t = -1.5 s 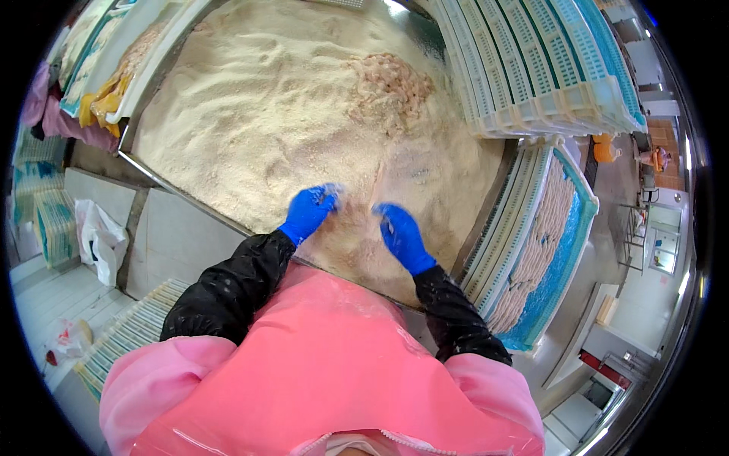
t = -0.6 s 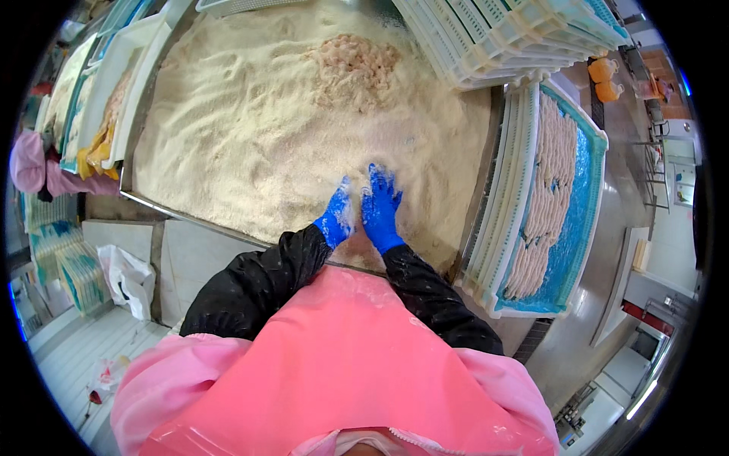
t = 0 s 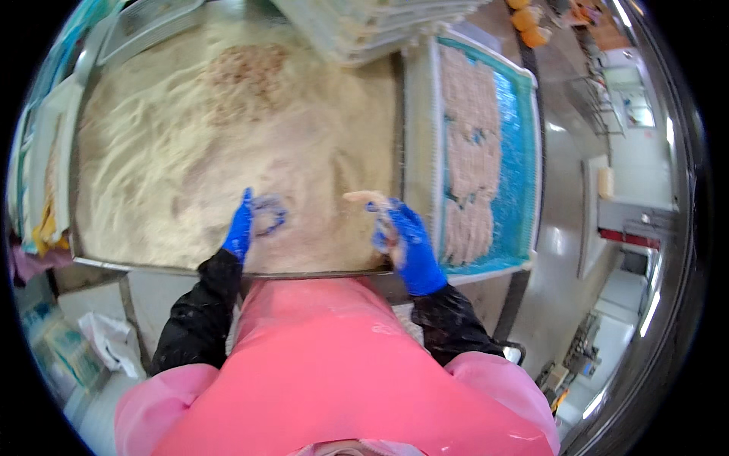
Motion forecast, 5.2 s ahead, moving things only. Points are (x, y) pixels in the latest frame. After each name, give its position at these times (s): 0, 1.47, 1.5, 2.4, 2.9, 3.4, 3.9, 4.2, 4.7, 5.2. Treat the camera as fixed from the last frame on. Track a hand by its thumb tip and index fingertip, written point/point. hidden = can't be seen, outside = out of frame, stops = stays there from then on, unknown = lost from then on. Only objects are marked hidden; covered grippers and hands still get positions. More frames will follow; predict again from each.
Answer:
bunch of crumb-coated meat strips: (377, 209) (492, 95) (491, 91) hidden hidden hidden hidden hidden (498, 102) (498, 102)
bunch of crumb-coated meat strips: hidden hidden hidden (251, 66) (246, 100) (253, 197) (248, 208) (266, 217) (511, 162) (505, 110)
left hand: (248, 188)/(278, 196) (237, 188)/(264, 198) (239, 188)/(265, 197) (252, 209)/(264, 213) (254, 208)/(265, 213) (218, 198)/(211, 182) (235, 184)/(257, 176) (245, 191)/(279, 189) (242, 186)/(268, 195) (238, 185)/(261, 195)
right hand: (390, 209)/(378, 203) (502, 101)/(501, 96) (494, 98)/(491, 90) (254, 65)/(259, 60) (251, 96)/(258, 89) (293, 184)/(294, 169) (249, 206)/(249, 178) (281, 204)/(283, 194) (520, 155)/(510, 150) (503, 95)/(502, 92)

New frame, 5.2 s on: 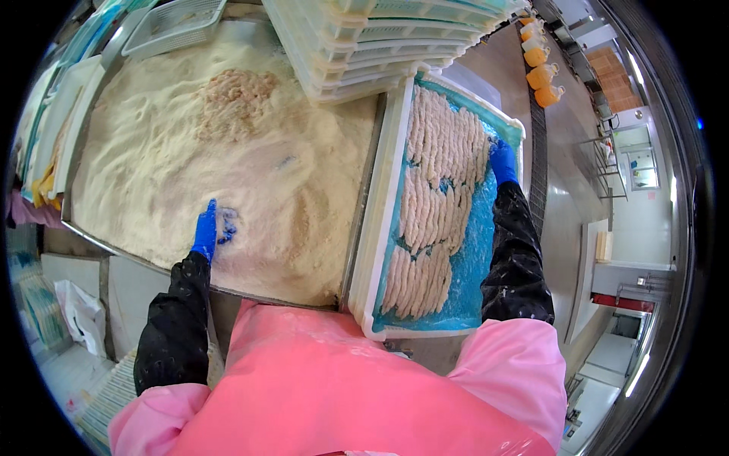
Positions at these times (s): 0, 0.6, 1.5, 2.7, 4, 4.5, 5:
bunch of crumb-coated meat strips: hidden hidden (230, 149) (241, 225) (255, 237) (419, 279) (467, 221)
left hand: (208, 202)/(229, 216) (222, 207)/(239, 215) (220, 229)/(230, 228) (232, 207)/(228, 186) (235, 210)/(257, 215) (234, 206)/(258, 225) (229, 206)/(252, 222)
right hand: (484, 139)/(484, 137) (307, 150)/(298, 131) (240, 147)/(241, 149) (261, 234)/(263, 221) (264, 227)/(268, 216) (426, 264)/(414, 252) (478, 206)/(480, 198)

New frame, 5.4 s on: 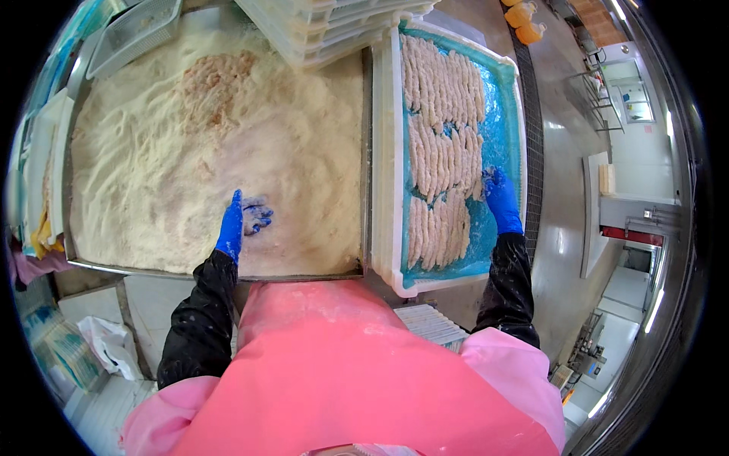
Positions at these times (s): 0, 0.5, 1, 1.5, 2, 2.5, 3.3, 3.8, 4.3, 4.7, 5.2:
short meat strip: (204, 170) (204, 170) (181, 179) (168, 204) (191, 206) (165, 235) (170, 218) (164, 214) (172, 213) (168, 216) (172, 210)
long raw meat strip: hidden hidden hidden hidden hidden hidden (234, 119) (237, 147) (251, 166) stops
long raw meat strip: hidden hidden hidden hidden hidden hidden hidden hidden (262, 78) (276, 91) (291, 122)
left hand: (238, 191)/(263, 200) (217, 214)/(220, 210) (212, 173)/(208, 167) (182, 191)/(202, 174) (206, 190)/(221, 170) (177, 213)/(191, 186) (181, 202)/(197, 192) (180, 196)/(192, 187) (188, 199)/(200, 191) stops
right hand: (491, 175)/(491, 168) (264, 186)/(258, 166) (232, 146)/(241, 131) (226, 201)/(229, 189) (230, 212)/(235, 199) (199, 215)/(190, 188) (241, 127)/(248, 123) (257, 150)/(261, 152) (258, 90)/(269, 84) (283, 98)/(285, 98) (306, 148)/(313, 144)

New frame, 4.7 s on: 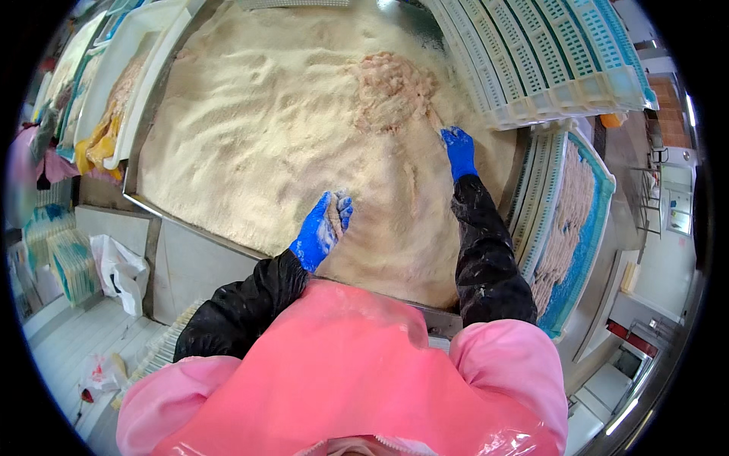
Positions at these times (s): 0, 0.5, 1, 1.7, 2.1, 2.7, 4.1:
short meat strip: (334, 217) (333, 212) (333, 209) (334, 211) (336, 211) (334, 211) (284, 194)
long raw meat strip: (436, 119) (440, 155) hidden hidden hidden (446, 190) (446, 190)
long raw meat strip: hidden hidden hidden (417, 111) (409, 122) (439, 176) (439, 176)
left hand: (326, 197)/(342, 193) (327, 192)/(341, 190) (327, 190)/(344, 189) (331, 193)/(347, 190) (332, 194)/(348, 190) (331, 191)/(348, 190) (278, 175)/(296, 169)
right hand: (444, 131)/(442, 129) (448, 187)/(452, 184) (431, 141)/(437, 138) (419, 123)/(425, 117) (421, 158)/(429, 154) (442, 241)/(451, 236) (362, 203)/(360, 205)

